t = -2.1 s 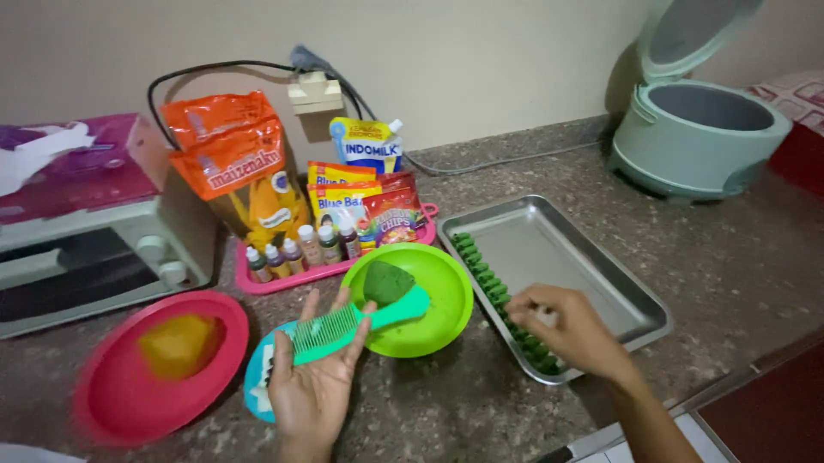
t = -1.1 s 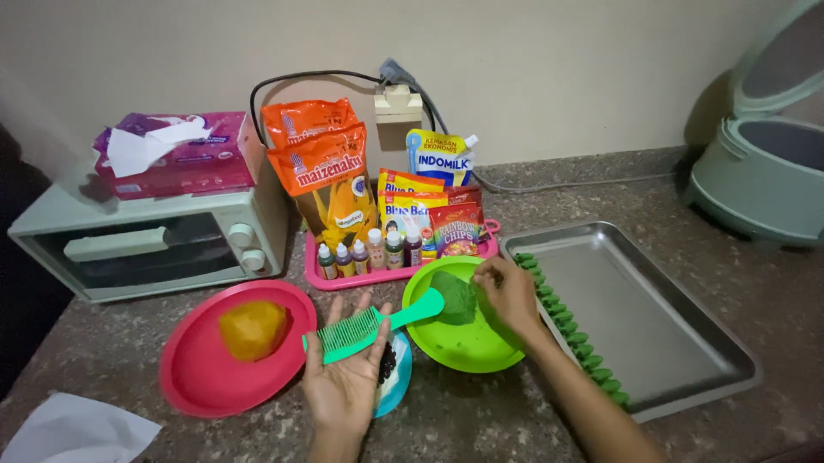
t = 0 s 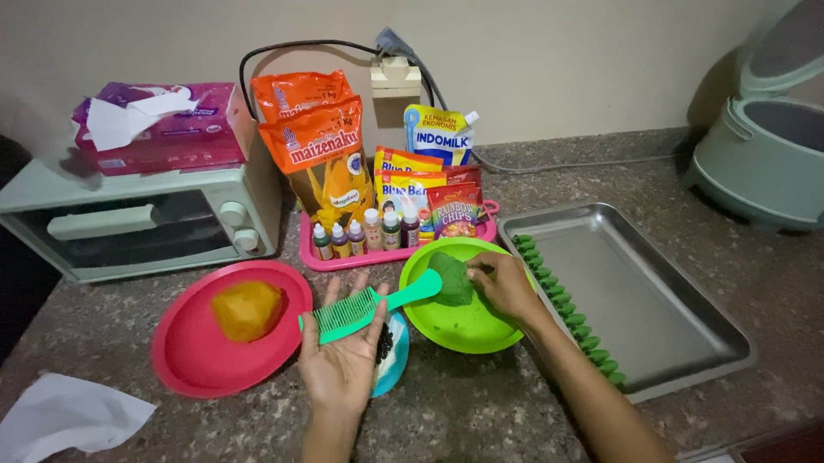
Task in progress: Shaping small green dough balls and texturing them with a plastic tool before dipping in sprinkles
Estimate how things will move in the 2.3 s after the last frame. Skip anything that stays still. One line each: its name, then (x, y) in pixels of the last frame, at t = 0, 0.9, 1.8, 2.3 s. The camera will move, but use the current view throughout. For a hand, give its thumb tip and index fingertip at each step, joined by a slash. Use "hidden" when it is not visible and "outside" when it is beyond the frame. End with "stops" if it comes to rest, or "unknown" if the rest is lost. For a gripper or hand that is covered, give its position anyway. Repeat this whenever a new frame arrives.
green plastic comb: (373, 309) (372, 310) (406, 291) (405, 289)
left hand: (304, 311)/(337, 278) (302, 314)/(337, 282) (344, 291)/(376, 264) (341, 290)/(368, 265)
right hand: (467, 271)/(467, 271) (489, 266)/(481, 265) (372, 347)/(366, 347) (378, 328)/(363, 334)

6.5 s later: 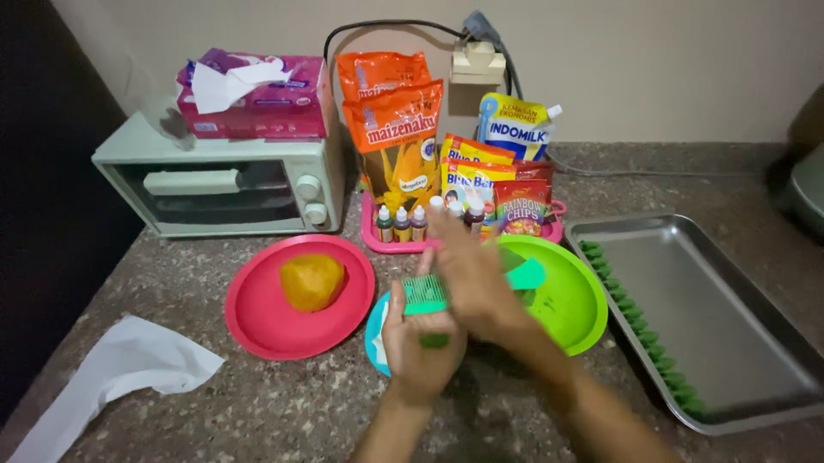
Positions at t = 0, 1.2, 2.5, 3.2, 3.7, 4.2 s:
green plastic comb: (453, 289) (461, 297) (466, 303) (459, 300) stops
small green dough piece: (434, 340) (410, 307) (420, 289) (422, 327) stops
left hand: (397, 286)/(432, 291) (387, 287)/(426, 275) (398, 285)/(438, 260) (386, 285)/(426, 252) stops
right hand: (436, 298)/(419, 230) (401, 290)/(399, 251) (419, 305)/(420, 273) (433, 333)/(417, 316) (427, 338)/(418, 337) (422, 339)/(419, 342)

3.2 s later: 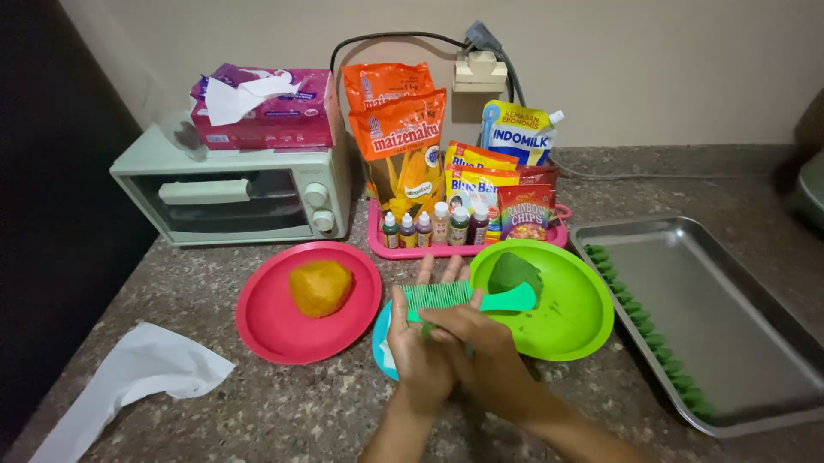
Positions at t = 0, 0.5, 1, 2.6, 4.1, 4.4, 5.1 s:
green plastic comb: (463, 302) (464, 304) (463, 298) (478, 316) (448, 298) (460, 311) (441, 311)
left hand: (392, 288)/(431, 255) (394, 288)/(432, 257) (391, 286)/(430, 257) (403, 338)/(372, 287) (361, 303)/(391, 268) (360, 293)/(403, 255) (364, 310)/(395, 270)
right hand: (439, 334)/(423, 317) (432, 339)/(424, 339) (428, 340)/(425, 343) (490, 313)/(453, 260) (435, 318)/(412, 273) (387, 294)/(376, 238) (386, 279)/(381, 233)

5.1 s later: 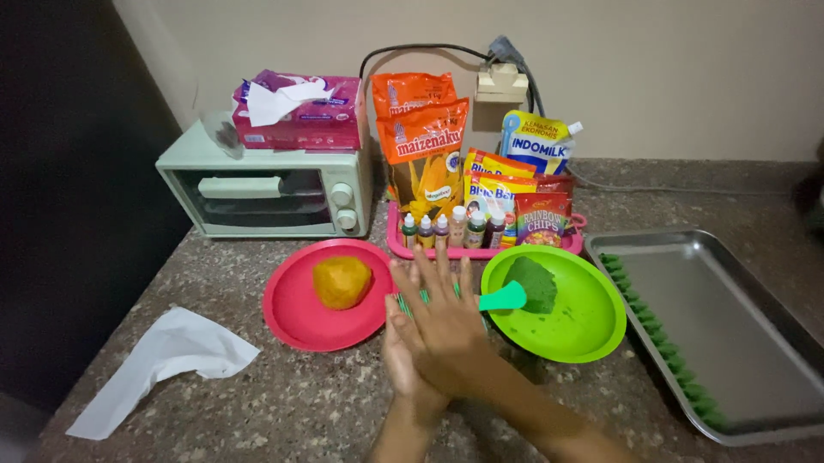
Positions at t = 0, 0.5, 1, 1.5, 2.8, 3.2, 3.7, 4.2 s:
green plastic comb: (461, 301) (472, 309) (470, 314) (463, 306) (466, 313) (474, 316) stops
small green dough piece: hidden (427, 315) (425, 306) (424, 298) (436, 304) stops
left hand: (388, 297)/(419, 260) (403, 295)/(451, 259) (413, 291)/(444, 250) (398, 291)/(433, 263) (414, 291)/(441, 259) (417, 291)/(447, 264) stops
right hand: (411, 267)/(407, 225) (414, 247)/(410, 216) (413, 234)/(412, 204) (422, 309)/(422, 267) (444, 251)/(423, 238) (452, 318)/(453, 298) stops

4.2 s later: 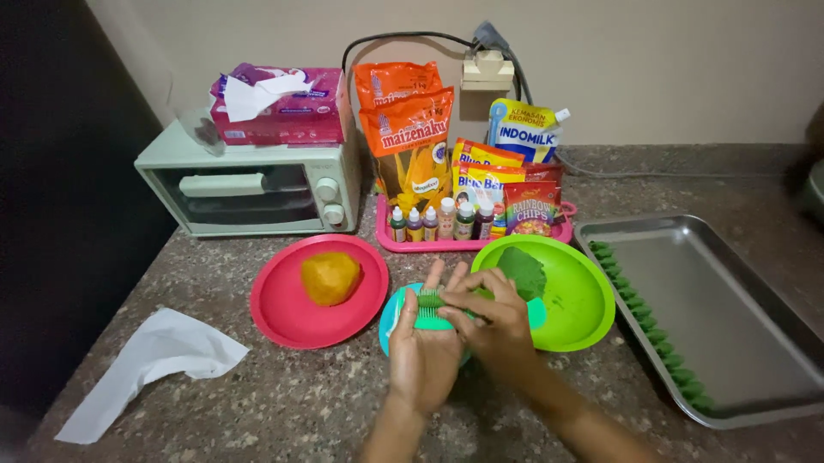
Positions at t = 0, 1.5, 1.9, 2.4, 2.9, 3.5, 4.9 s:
green plastic comb: (469, 313) (388, 288) (387, 288) (386, 290) (383, 289) (450, 309) (385, 290)
small green dough piece: (430, 301) (352, 288) (350, 289) (349, 289) (346, 290) (416, 302) (350, 290)
left hand: (406, 288)/(441, 260) (328, 283)/(351, 252) (327, 283)/(350, 253) (325, 284)/(347, 254) (326, 286)/(346, 254) (395, 292)/(423, 262) (328, 284)/(346, 254)
right hand: (437, 313)/(440, 293) (426, 335)/(420, 337) (421, 333)/(418, 333) (416, 331)/(425, 332) (424, 333)/(421, 330) (418, 309)/(418, 307) (427, 321)/(423, 317)

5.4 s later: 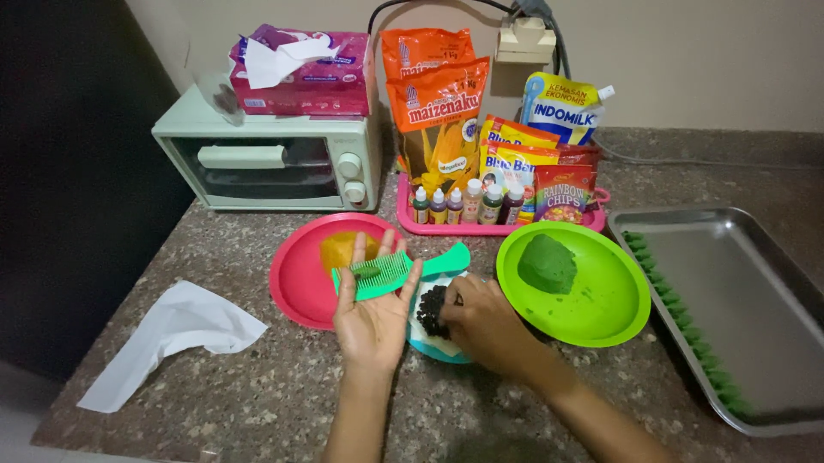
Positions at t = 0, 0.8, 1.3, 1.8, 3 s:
green plastic comb: (402, 273) (399, 273) (457, 296) (477, 304) (536, 318)
small green dough piece: (366, 271) (364, 271) (440, 285) (461, 292) (499, 298)
left hand: (344, 266)/(360, 235) (342, 266)/(358, 235) (418, 269)/(447, 241) (446, 279)/(473, 251) (469, 280)/(504, 253)
right hand: (449, 319)/(447, 323) (437, 319)/(438, 320) (459, 284)/(457, 281) (462, 287)/(458, 282) (506, 308)/(505, 285)

